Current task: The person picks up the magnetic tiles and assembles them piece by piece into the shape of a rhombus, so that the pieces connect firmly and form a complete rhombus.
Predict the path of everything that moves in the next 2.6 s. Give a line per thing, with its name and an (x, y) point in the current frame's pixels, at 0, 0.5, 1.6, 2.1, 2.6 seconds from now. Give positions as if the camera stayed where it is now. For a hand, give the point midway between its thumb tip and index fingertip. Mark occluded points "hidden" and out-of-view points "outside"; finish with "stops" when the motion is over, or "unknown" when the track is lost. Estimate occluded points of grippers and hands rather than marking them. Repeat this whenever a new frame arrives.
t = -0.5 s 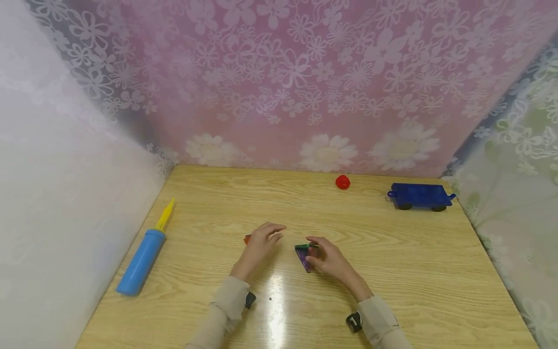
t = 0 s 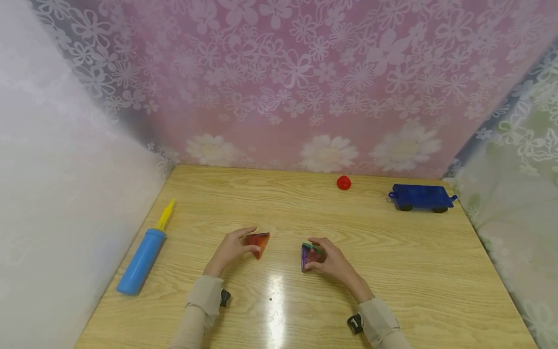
red and orange magnetic tile pyramid: (259, 243) (259, 243) (287, 251) (294, 252) (293, 252)
left hand: (265, 237) (267, 241) (297, 250) (304, 250) (304, 250)

